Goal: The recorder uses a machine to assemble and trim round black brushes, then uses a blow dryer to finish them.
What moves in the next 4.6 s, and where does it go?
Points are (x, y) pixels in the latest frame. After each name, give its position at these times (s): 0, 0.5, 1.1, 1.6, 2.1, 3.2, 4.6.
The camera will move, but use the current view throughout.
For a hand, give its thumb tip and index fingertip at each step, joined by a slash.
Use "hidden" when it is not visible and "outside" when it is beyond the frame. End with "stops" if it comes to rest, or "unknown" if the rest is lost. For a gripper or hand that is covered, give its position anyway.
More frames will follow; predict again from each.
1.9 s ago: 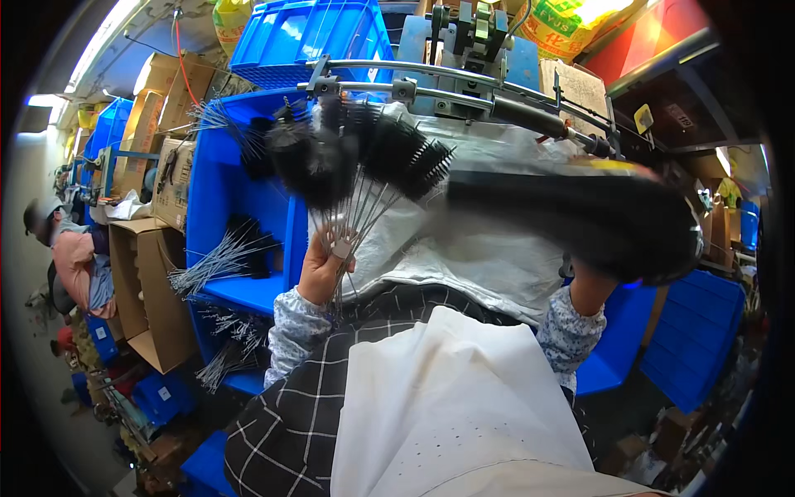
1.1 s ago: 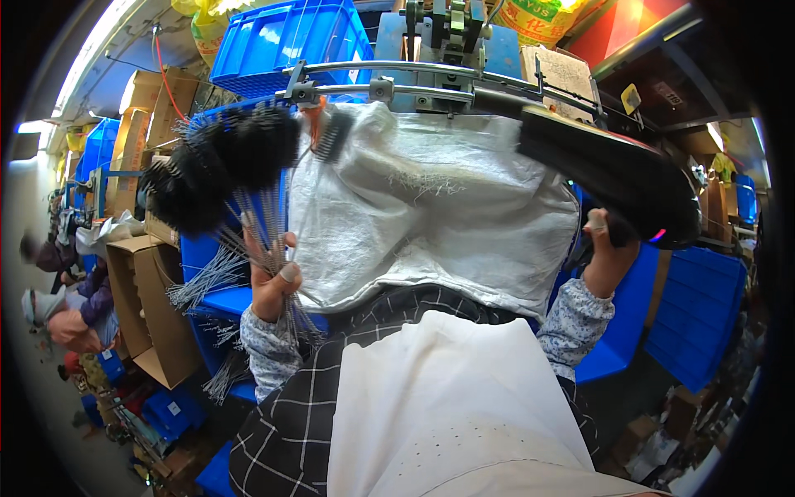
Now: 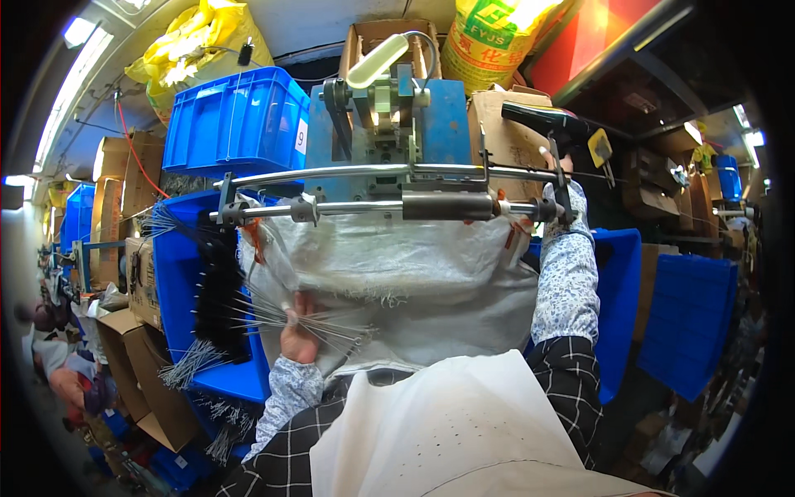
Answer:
black hair dryer: (547, 122) (525, 130) stops
bunch of black wire-stem brushes: (246, 304) (252, 314) (263, 316) (272, 313) (271, 316) (267, 299) (267, 299)
round black wire-stem brush: hidden hidden hidden hidden (272, 232) (507, 203) (486, 163)
left hand: (283, 314)/(292, 294) (305, 319)/(310, 309) (326, 319)/(343, 311) (344, 328)/(348, 304) (341, 330)/(333, 305) (341, 320)/(344, 300) (321, 320)/(338, 302)
right hand: (546, 150)/(565, 150) (523, 213)/(523, 207) (541, 206)/(544, 201) (473, 248)/(477, 235) (302, 267)/(293, 247) (511, 228)/(515, 203) (495, 191)/(495, 167)

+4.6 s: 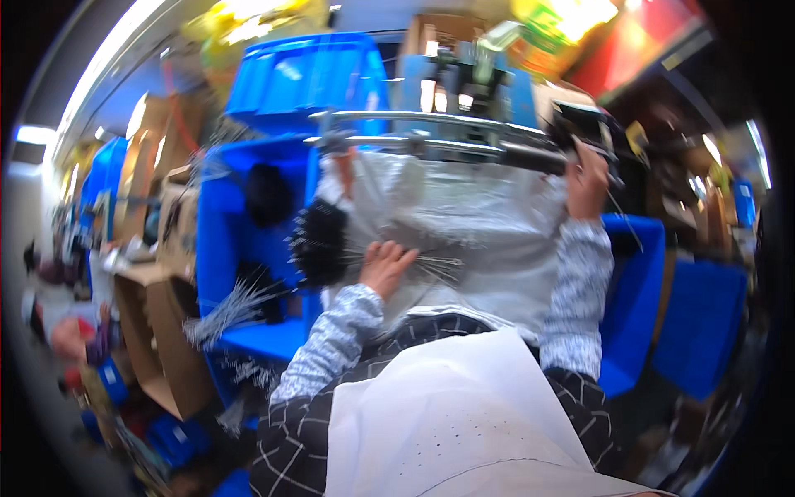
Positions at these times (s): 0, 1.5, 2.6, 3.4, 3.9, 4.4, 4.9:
round black wire-stem brush: (569, 139) (533, 100) (524, 97) (504, 95) (481, 88) (500, 91) (522, 99)
left hand: (394, 269)/(414, 253) (416, 276)/(436, 258) (418, 276)/(437, 260) (413, 276)/(433, 259) (414, 276)/(434, 260) (413, 277)/(433, 261) (335, 238)/(331, 224)
right hand: (573, 163)/(576, 143) (548, 115)/(538, 101) (542, 121)/(549, 106) (532, 118)/(539, 102) (501, 111)/(508, 94) (521, 116)/(528, 98) (539, 121)/(545, 106)

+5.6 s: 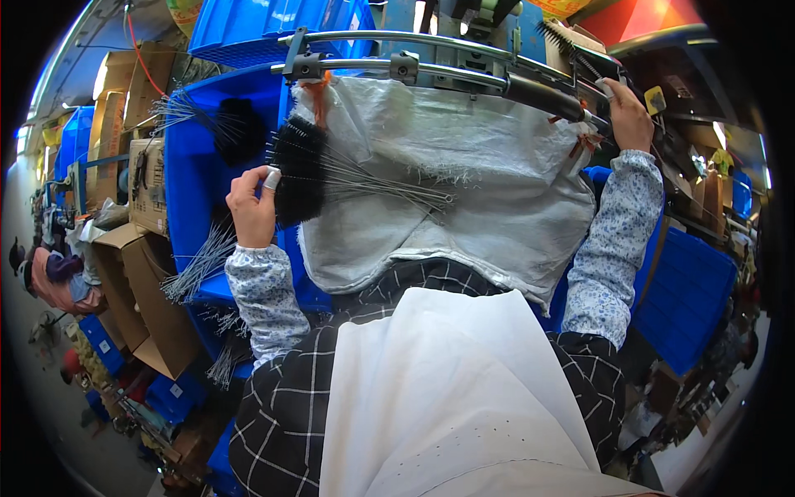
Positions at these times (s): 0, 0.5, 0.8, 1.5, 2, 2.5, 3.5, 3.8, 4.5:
round black wire-stem brush: (565, 47) (473, 197) stops
round black wire-stem brush: (296, 186) (205, 214) (399, 177) (539, 35) (540, 29) (519, 21) (477, 9) (469, 7) (478, 9)
round black wire-stem brush: hidden hidden hidden (295, 183) (242, 157) (187, 213) (223, 203) (231, 201) (232, 198)
left hand: (274, 176)/(271, 172) (134, 234)/(139, 201) (340, 177)/(337, 168) (272, 153)/(272, 154) (193, 149)/(202, 135) (130, 219)/(141, 194) (161, 204)/(169, 180) (170, 200)/(177, 176) (172, 196)/(183, 172)
right hand: (610, 93)/(605, 84) (497, 186)/(483, 155) (442, 167)/(424, 154) (550, 48)/(547, 35) (552, 48)/(557, 29) (545, 52)/(553, 36) (508, 40)/(517, 22) (503, 34)/(507, 21) (507, 37)/(511, 25)

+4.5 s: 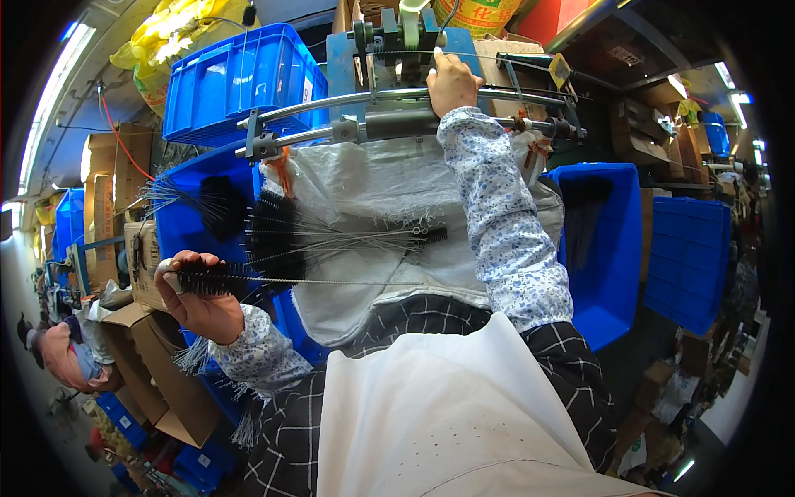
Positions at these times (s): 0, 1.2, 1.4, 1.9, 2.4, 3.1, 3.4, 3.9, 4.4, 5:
round black wire-stem brush: (400, 52) (440, 52) (442, 52) (470, 49) (444, 246) hidden hidden hidden hidden hidden
round black wire-stem brush: (217, 278) (226, 275) (227, 274) (265, 225) (360, 199) (458, 59) (459, 59) (455, 51) (450, 52) (427, 51)
round black wire-stem brush: hidden hidden hidden hidden hidden hidden (270, 255) (251, 251) (184, 292) (210, 288)
left hand: (169, 282)/(174, 262) (179, 278)/(184, 257) (182, 276)/(188, 254) (227, 230)/(232, 211) (310, 197)/(317, 186) (240, 266)/(240, 268) (238, 262)/(239, 264) (201, 260)/(203, 243) (131, 315)/(136, 287) (158, 298)/(152, 276)
right hand: (435, 71)/(436, 57) (471, 73)/(474, 54) (472, 74)/(476, 54) (517, 58)/(519, 49) (458, 209)/(447, 187) (476, 68)/(471, 56) (476, 68)/(471, 56) (470, 60)/(463, 48) (482, 73)/(488, 55) (461, 71)/(465, 52)

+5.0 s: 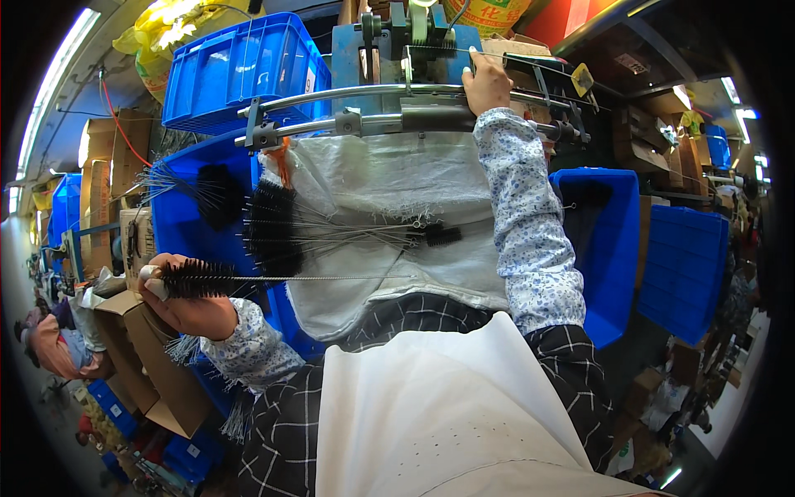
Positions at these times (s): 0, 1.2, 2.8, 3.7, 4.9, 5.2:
round black wire-stem brush: (435, 47) (407, 47) (461, 52) hidden hidden hidden
round black wire-stem brush: (205, 278) (210, 276) (223, 263) (409, 136) (462, 51) (440, 49)
round black wire-stem brush: hidden hidden hidden hidden (186, 236) (176, 266)
left hand: (151, 288)/(146, 265) (162, 283)/(148, 258) (175, 261)/(176, 241) (282, 207)/(282, 200) (142, 252)/(142, 235) (133, 286)/(134, 264)
right hand: (468, 69)/(474, 50) (441, 67)/(444, 49) (501, 62)/(507, 50) (442, 137)/(434, 127) (488, 75)/(496, 57) (472, 72)/(478, 54)

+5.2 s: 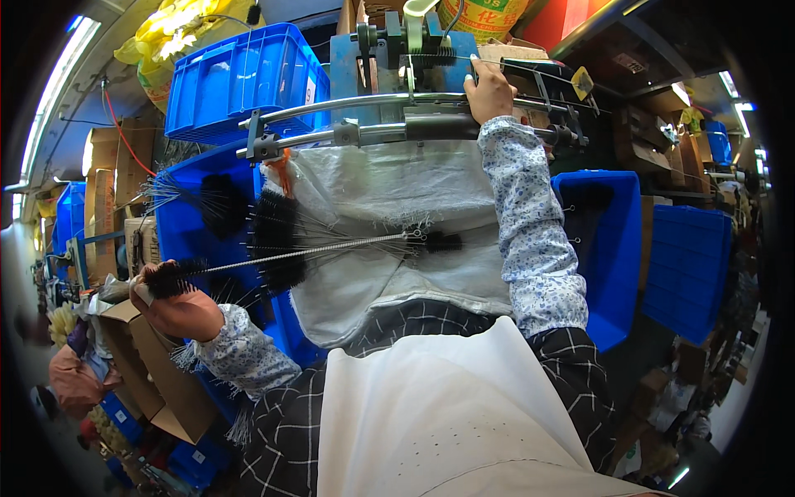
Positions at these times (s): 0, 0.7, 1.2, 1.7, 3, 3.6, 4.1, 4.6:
round black wire-stem brush: (437, 56) (403, 54) (404, 55) (450, 57) hidden hidden hidden hidden
round black wire-stem brush: (180, 277) (207, 269) (210, 267) (216, 256) (472, 68) (467, 65) (462, 56) (452, 55)
round black wire-stem brush: hidden hidden hidden hidden hidden (276, 245) (228, 238) (173, 283)
left hand: (139, 296)/(139, 275) (162, 279)/(162, 260) (166, 276)/(167, 256) (171, 266)/(174, 248) (241, 243)/(238, 241) (247, 243)/(249, 246) (184, 241)/(188, 229) (136, 297)/(140, 273)
right hand: (469, 78)/(475, 59) (438, 75)/(441, 57) (440, 76)/(444, 57) (480, 78)/(484, 59) (488, 81)/(485, 69) (485, 75)/(481, 63) (488, 65)/(473, 51) (485, 78)/(491, 62)

